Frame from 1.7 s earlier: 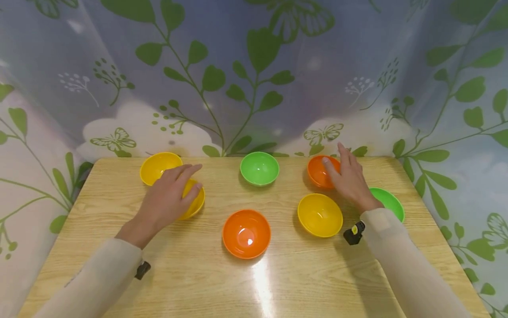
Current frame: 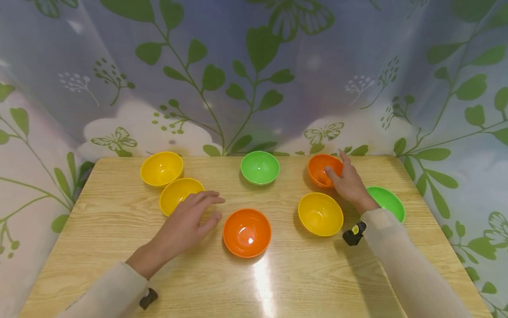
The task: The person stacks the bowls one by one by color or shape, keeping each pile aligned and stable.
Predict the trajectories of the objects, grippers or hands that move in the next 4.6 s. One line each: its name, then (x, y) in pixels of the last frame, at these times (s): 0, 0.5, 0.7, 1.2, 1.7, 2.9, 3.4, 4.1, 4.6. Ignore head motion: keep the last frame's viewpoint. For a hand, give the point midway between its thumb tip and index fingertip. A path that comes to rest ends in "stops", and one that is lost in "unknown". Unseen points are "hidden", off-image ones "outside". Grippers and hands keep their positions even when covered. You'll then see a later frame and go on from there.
orange plastic bowl: (325, 170) (325, 170) (325, 170) (326, 170) (328, 170) (327, 167) (321, 165) (313, 168) (303, 175)
left hand: (224, 205) (232, 212) (234, 214) (236, 217) (238, 218) (237, 217) stops
right hand: (330, 158) (331, 161) (331, 162) (332, 164) (334, 166) (337, 163) (332, 160) (324, 164) (315, 168)

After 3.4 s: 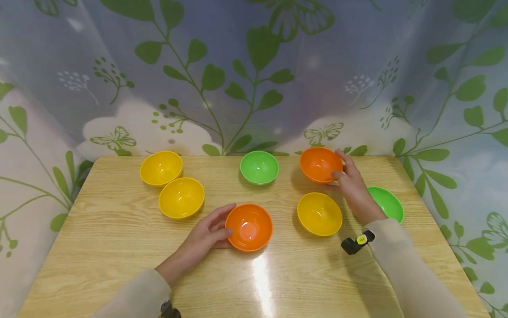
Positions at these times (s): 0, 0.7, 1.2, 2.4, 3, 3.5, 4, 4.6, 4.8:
orange plastic bowl: (321, 165) (312, 168) (303, 175) (289, 187) (282, 195) (274, 203) (270, 209) (267, 213) (265, 214)
right hand: (331, 160) (323, 164) (314, 168) (301, 177) (293, 183) (284, 191) (280, 194) (277, 198) (275, 198)

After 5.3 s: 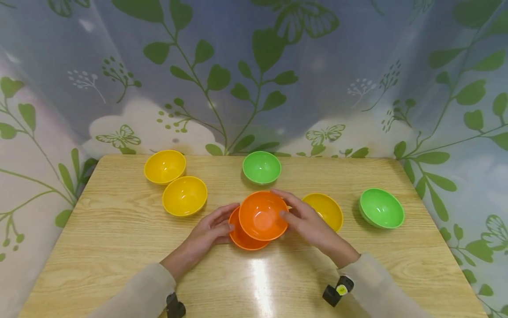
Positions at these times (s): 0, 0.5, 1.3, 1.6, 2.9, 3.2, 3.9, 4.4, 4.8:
orange plastic bowl: (264, 216) (261, 218) (258, 222) (256, 223) (253, 225) stops
orange plastic bowl: (247, 233) (246, 237) (247, 243) (247, 245) (250, 248) (250, 248) hidden hidden hidden
right hand: (274, 200) (273, 202) (270, 206) (268, 206) (266, 210) stops

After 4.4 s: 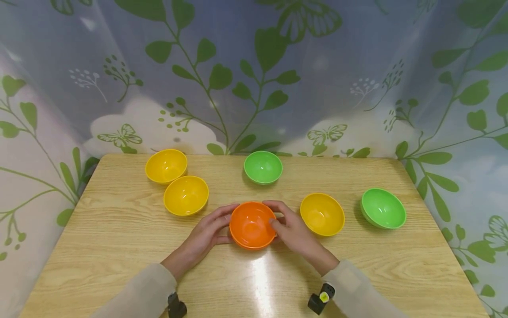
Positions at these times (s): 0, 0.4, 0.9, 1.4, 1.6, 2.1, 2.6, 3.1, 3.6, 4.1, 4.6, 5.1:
right hand: (265, 209) (265, 208) (266, 207) (277, 202) (280, 201) (291, 195) (305, 192) (317, 187) (325, 186) (331, 185) stops

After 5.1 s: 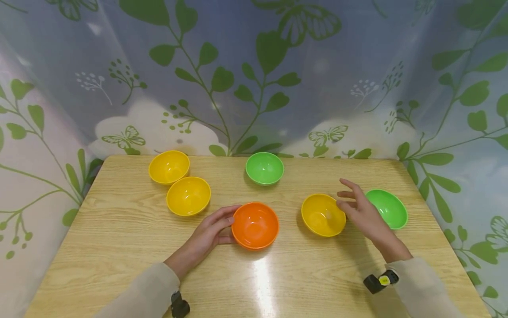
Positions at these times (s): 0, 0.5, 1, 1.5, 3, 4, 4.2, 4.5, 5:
yellow plastic bowl: (324, 216) (324, 216) (324, 216) (323, 215) (316, 213) (309, 210) (307, 210) (304, 209) (298, 206)
right hand: (334, 187) (330, 191) (328, 192) (325, 196) (323, 199) (317, 196) (316, 195) (313, 194) (308, 192)

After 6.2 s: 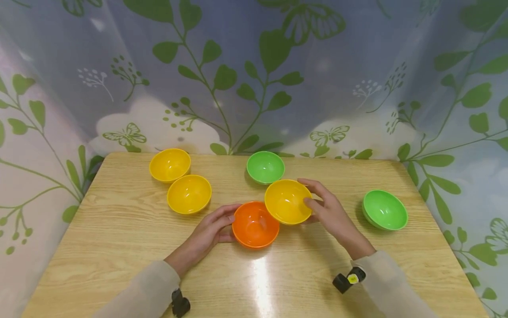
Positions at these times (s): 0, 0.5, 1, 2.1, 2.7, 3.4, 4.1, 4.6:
yellow plastic bowl: (288, 201) (286, 202) (282, 203) (270, 207) (267, 209) (263, 215) (259, 220) (258, 222)
right hand: (299, 188) (297, 188) (291, 188) (279, 191) (276, 192) (272, 197) (269, 202) (269, 204)

